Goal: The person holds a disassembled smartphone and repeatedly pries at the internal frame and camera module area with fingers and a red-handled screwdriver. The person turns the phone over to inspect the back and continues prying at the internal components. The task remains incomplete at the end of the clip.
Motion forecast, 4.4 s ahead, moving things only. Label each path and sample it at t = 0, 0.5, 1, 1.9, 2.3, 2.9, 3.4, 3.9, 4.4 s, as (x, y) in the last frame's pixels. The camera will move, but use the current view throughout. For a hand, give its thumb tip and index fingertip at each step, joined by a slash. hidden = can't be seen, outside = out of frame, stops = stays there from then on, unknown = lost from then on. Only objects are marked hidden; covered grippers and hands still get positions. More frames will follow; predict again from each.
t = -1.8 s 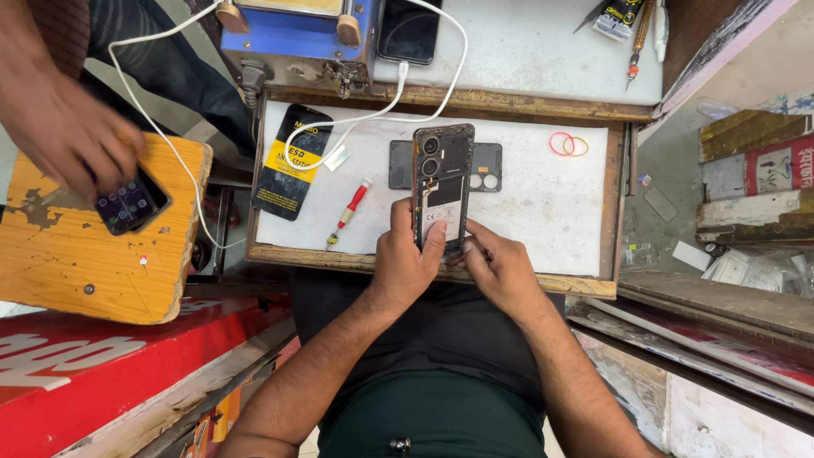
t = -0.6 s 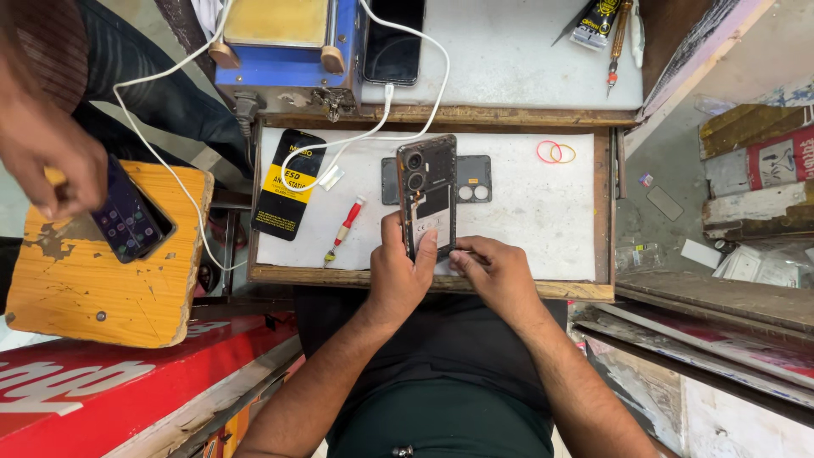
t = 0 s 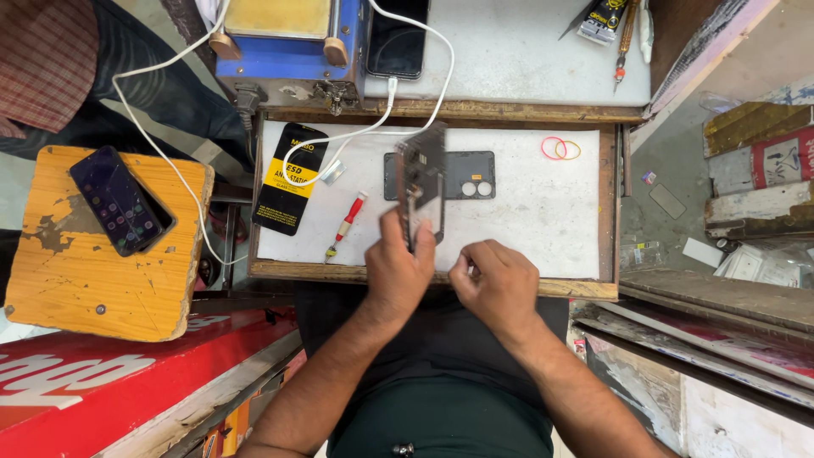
disassembled black smartphone: (422, 188) (406, 195) (426, 203) (422, 202) (431, 205) (431, 203) (431, 201) (425, 195) (420, 201)
left hand: (426, 224)/(407, 208) (415, 228)/(398, 209) (432, 237)/(414, 217) (429, 234)/(414, 215) (440, 238)/(423, 218) (435, 239)/(417, 217) (434, 237)/(416, 216) (431, 231)/(414, 210) (427, 233)/(412, 214)
right hand: (462, 256)/(468, 259) (463, 268)/(461, 228) (464, 246)/(461, 224) (461, 251)/(453, 230) (468, 240)/(459, 230) (465, 261)/(459, 231) (460, 260)/(461, 226) (461, 257)/(458, 224) (459, 257)/(450, 225)

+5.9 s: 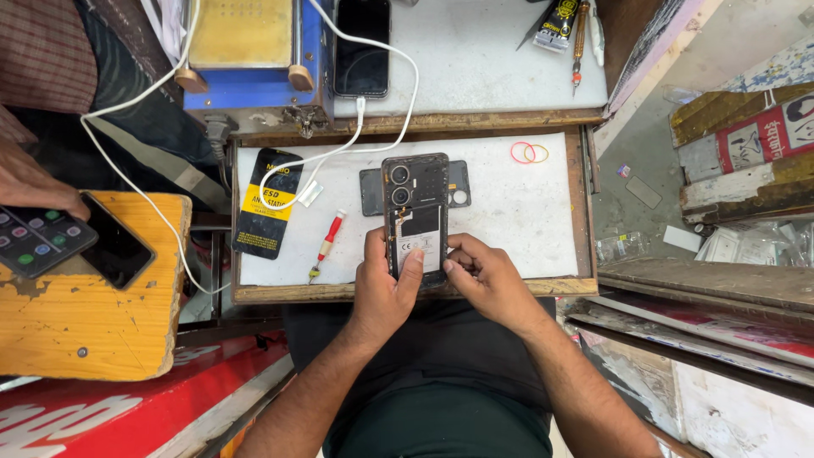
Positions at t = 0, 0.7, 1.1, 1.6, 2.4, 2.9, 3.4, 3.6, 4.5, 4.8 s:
disassembled black smartphone: (416, 221) (431, 223) (427, 222) (432, 225) (426, 220) (421, 220) (421, 221) (426, 223) stops

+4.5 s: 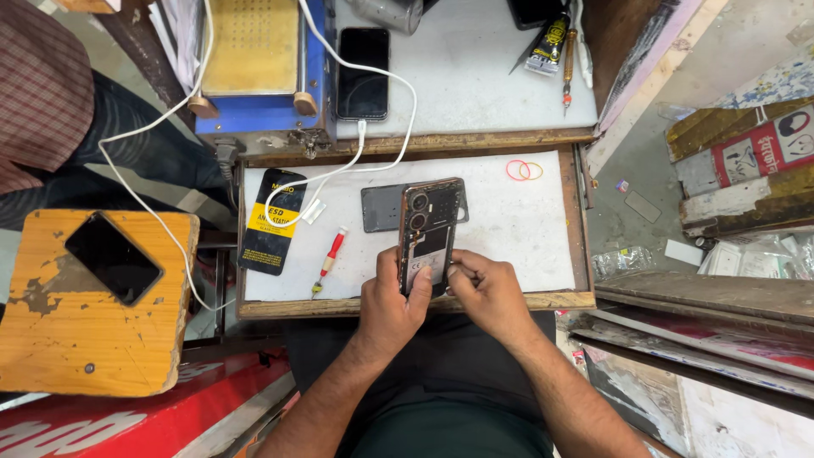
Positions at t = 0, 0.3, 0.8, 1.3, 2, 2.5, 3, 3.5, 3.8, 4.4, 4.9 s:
disassembled black smartphone: (429, 239) (431, 239) (433, 243) (429, 239) (447, 231) (389, 209) (398, 221) (411, 227) (417, 229) (407, 233) (417, 228)
left hand: (427, 271)/(408, 249) (428, 271)/(409, 249) (431, 275)/(412, 253) (427, 271)/(409, 248) (436, 267)/(422, 251) (399, 243)/(378, 226) (406, 256)/(390, 238) (414, 259)/(397, 241) (421, 263)/(403, 244) (412, 265)/(396, 248) (419, 258)/(404, 239)
right hand: (453, 270)/(440, 256) (452, 270)/(438, 255) (454, 272)/(439, 256) (450, 272)/(439, 254) (448, 260)/(451, 257) (429, 327)/(435, 328) (450, 268)/(442, 247) (444, 266)/(439, 246) (449, 257)/(445, 251) (446, 263)/(440, 257) (449, 267)/(441, 254)

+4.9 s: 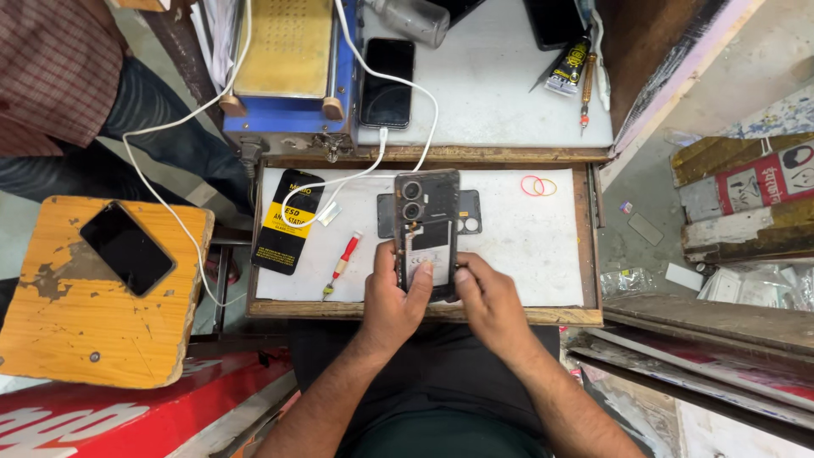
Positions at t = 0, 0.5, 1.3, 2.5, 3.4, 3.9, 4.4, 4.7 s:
disassembled black smartphone: (427, 237) (427, 239) (431, 238) (414, 234) (394, 236) (428, 246) (426, 249) (422, 251)
left hand: (428, 267)/(414, 247) (427, 270)/(412, 250) (432, 269)/(415, 249) (417, 262)/(403, 243) (412, 262)/(397, 234) (427, 276)/(419, 253) stops
right hand: (457, 277)/(449, 264) (456, 276)/(446, 260) (457, 266)/(450, 260) (447, 293)/(437, 256) (456, 274)/(441, 254) (459, 279)/(454, 231) (455, 275)/(449, 239) (454, 276)/(450, 246)

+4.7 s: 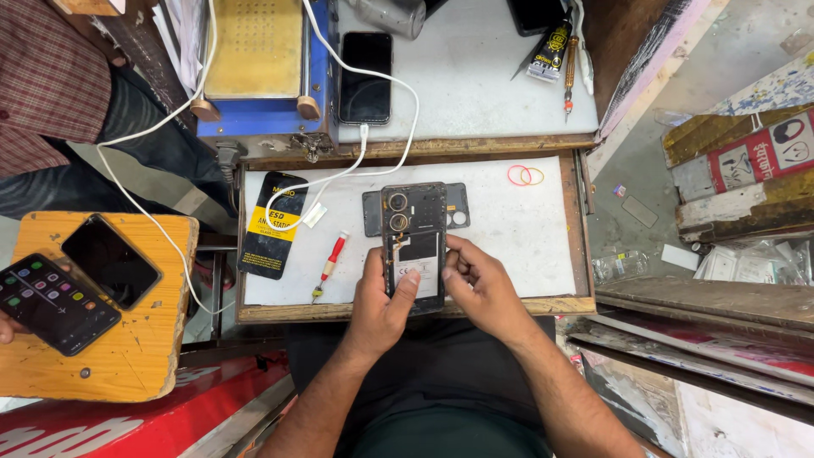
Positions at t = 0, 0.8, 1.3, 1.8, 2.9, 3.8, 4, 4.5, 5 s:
disassembled black smartphone: (413, 247) (417, 246) (421, 248) (427, 249) (440, 251) (417, 244) stops
left hand: (414, 273)/(409, 254) (417, 271)/(411, 250) (419, 272)/(414, 251) (423, 274)/(417, 256) (433, 281)/(422, 255) (416, 264)/(414, 247) (420, 265)/(418, 249) (415, 262)/(414, 246) (415, 260)/(412, 242)
right hand: (447, 270)/(441, 240) (447, 275)/(440, 238) (451, 274)/(443, 245) (453, 279)/(446, 255) (459, 267)/(455, 251) (445, 268)/(438, 247) (450, 260)/(443, 245) stops

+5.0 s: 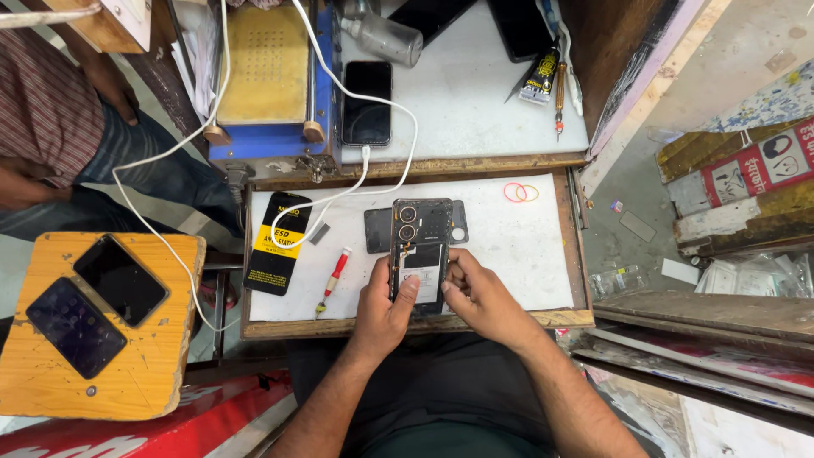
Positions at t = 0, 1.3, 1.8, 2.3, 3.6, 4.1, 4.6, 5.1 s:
left hand: (416, 275)/(413, 258) (424, 282)/(418, 259) (426, 282)/(418, 258) (423, 284)/(415, 260) (416, 281)/(414, 262) (420, 282)/(418, 263) (423, 288)/(418, 262) (426, 289)/(420, 263)
right hand: (444, 285)/(439, 256) (454, 287)/(455, 242) (455, 286)/(455, 242) (454, 285)/(452, 245) (451, 277)/(444, 252) (455, 291)/(450, 262) (459, 287)/(451, 253) (459, 280)/(452, 263)

